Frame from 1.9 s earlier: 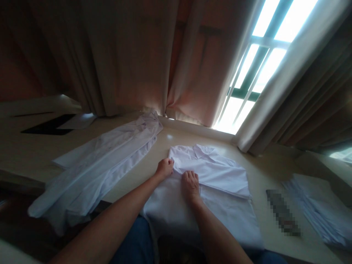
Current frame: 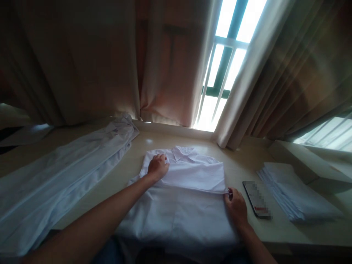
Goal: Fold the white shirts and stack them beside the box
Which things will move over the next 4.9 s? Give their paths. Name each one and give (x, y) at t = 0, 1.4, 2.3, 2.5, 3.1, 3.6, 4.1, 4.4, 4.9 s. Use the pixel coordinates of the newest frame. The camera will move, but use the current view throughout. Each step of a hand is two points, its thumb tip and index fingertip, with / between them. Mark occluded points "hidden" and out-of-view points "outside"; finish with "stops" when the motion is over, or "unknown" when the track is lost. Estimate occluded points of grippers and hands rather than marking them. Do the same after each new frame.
white collared shirt: (183, 194) (186, 191) (180, 195) (179, 192) (180, 194) (184, 187) (186, 181) (181, 182) (182, 188)
left hand: (168, 163)/(167, 160) (216, 156)/(214, 154) (169, 169)/(167, 159) (176, 171)/(176, 162) (160, 165)/(155, 156) unknown
right hand: (226, 193)/(228, 189) (236, 191)/(234, 190) (200, 172)/(207, 163) (176, 172)/(179, 163) (210, 174)/(217, 166) (212, 166)/(218, 159) (211, 160)/(217, 155) (185, 162)/(187, 153) (161, 170)/(164, 162)

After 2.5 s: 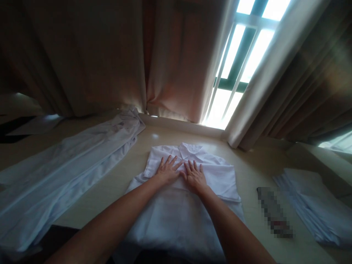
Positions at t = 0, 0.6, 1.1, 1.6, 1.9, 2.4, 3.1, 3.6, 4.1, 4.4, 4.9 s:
white collared shirt: (186, 195) (186, 196) (190, 188) (193, 181) (188, 184) (189, 191) (188, 193) (190, 195) (191, 189) stops
left hand: (183, 172)/(182, 161) (166, 163)/(160, 153) unknown
right hand: (183, 173)/(186, 162) (220, 177)/(228, 168) (222, 167)/(229, 160) (221, 161)/(228, 155) (193, 162)/(195, 152) (167, 170)/(170, 160) (208, 193)/(215, 181) (225, 195)/(234, 184) (229, 189)/(233, 182) stops

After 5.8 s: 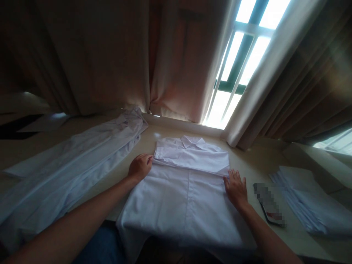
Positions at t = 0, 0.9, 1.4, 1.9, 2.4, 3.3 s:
white collared shirt: (189, 186) (192, 178) (193, 176) (187, 182) (188, 188) (189, 195)
left hand: (153, 159)/(154, 157) (175, 157)/(173, 148) (171, 159)/(170, 150) (147, 192)/(148, 176) (124, 232)/(116, 223) (107, 247)/(111, 232)
right hand: (224, 177)/(228, 169) (218, 168)/(222, 161) (217, 165)/(220, 157) (170, 173)/(175, 162) (174, 173)/(179, 162) (153, 207)/(157, 188)

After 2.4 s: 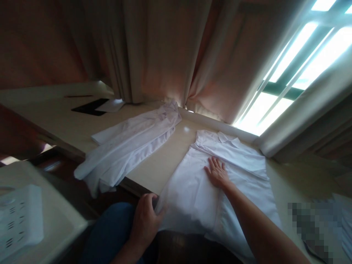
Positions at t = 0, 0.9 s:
left hand: (166, 204)/(159, 194) (154, 210)/(154, 200)
right hand: (206, 167)/(210, 158) (191, 191)/(193, 176)

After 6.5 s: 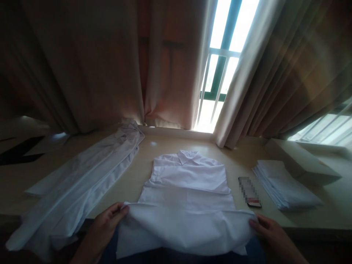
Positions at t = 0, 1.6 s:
white collared shirt: (186, 198) (186, 188)
right hand: (251, 218)/(246, 222) (202, 195)/(208, 178)

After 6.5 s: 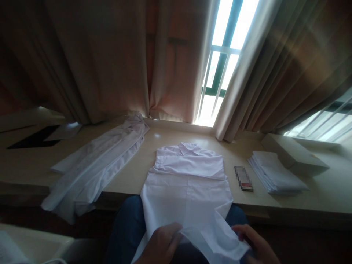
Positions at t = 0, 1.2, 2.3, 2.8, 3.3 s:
white collared shirt: (187, 191) (185, 180) (185, 161) (182, 166) (193, 162)
left hand: (180, 234)/(182, 242) (191, 223)/(185, 212) (159, 134)/(158, 136) (162, 141)/(160, 143) (162, 144)/(159, 145)
right hand: (243, 249)/(234, 232) (193, 190)/(192, 194) (189, 137)/(189, 137) (188, 143)/(189, 142) (205, 139)/(208, 143)

